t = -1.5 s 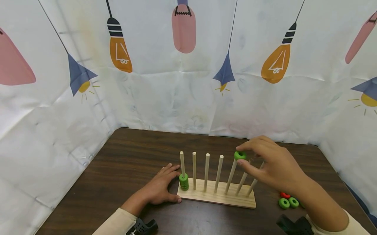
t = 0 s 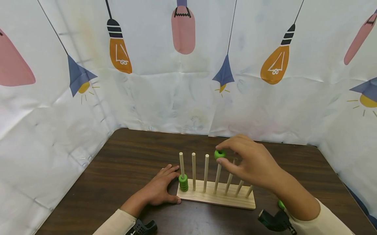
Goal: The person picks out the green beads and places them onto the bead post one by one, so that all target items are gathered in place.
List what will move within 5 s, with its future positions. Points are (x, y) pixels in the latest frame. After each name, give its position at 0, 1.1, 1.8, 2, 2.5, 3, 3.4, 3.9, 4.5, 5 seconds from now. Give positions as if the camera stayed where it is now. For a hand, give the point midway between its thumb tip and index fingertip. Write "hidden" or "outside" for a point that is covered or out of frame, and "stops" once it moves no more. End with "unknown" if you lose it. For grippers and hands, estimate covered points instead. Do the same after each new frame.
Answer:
green bead: (220, 154) (205, 152) (196, 151) (192, 151) (183, 151) (181, 162) (183, 174) stops
right hand: (213, 157) (197, 155) (187, 154) (184, 154) (175, 153) (174, 154) (198, 150) (237, 150) (264, 159) (274, 176)

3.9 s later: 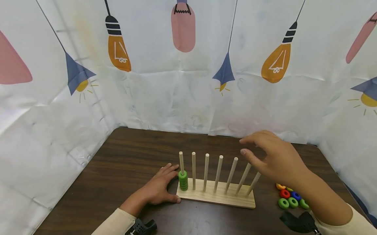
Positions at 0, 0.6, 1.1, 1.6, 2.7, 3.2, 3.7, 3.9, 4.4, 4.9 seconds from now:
green bead: (304, 204) (304, 204) (304, 204) (304, 204) (304, 204) (305, 203) (301, 194) (296, 188) (288, 182) (286, 175)
right hand: (238, 150) (265, 159) (275, 176) (286, 190) (295, 209) (301, 211) (296, 197) (290, 192) (282, 187) (280, 180)

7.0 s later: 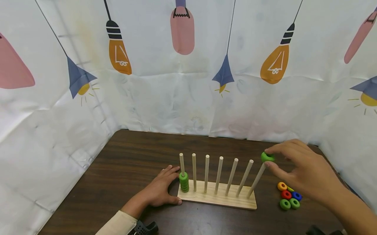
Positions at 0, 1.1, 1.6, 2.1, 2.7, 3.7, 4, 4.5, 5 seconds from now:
green bead: (267, 157) (250, 157) (242, 157) (236, 156) (229, 155) (218, 156) (215, 155) (209, 154) (204, 153)
right hand: (263, 162) (245, 161) (235, 160) (231, 159) (224, 160) (212, 160) (208, 159) (202, 158) (196, 157)

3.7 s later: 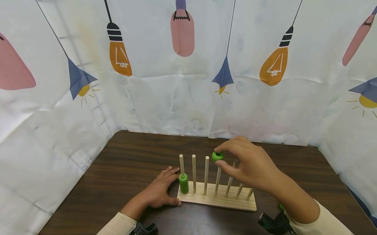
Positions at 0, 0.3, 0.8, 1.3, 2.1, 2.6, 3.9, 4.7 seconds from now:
green bead: (217, 157) (215, 156) (209, 155) (203, 155) (194, 153) (186, 153) (183, 173) (183, 173)
right hand: (212, 161) (208, 160) (202, 159) (196, 158) (186, 156) (179, 157) (197, 156) (258, 160)

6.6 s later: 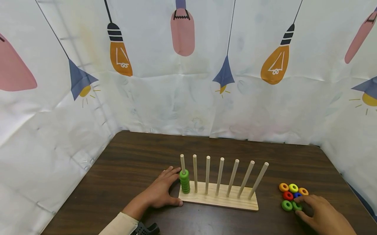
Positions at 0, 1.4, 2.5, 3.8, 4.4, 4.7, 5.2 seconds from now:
green bead: (297, 205) (288, 182) (280, 166) (271, 160) (262, 160) (258, 160) (248, 160)
right hand: (292, 212) (282, 188) (274, 169) (267, 163) (258, 164) (253, 163) (244, 163)

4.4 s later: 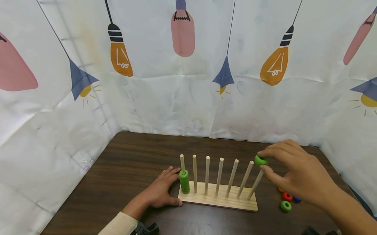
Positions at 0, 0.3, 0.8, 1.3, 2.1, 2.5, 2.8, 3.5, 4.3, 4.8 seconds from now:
green bead: (261, 160) (257, 160) (247, 160) (241, 160) (231, 158) (228, 157) (224, 156) (215, 156) (206, 155) (201, 155)
right hand: (257, 164) (252, 163) (243, 163) (235, 164) (227, 161) (223, 161) (219, 160) (211, 159) (201, 158) (194, 158)

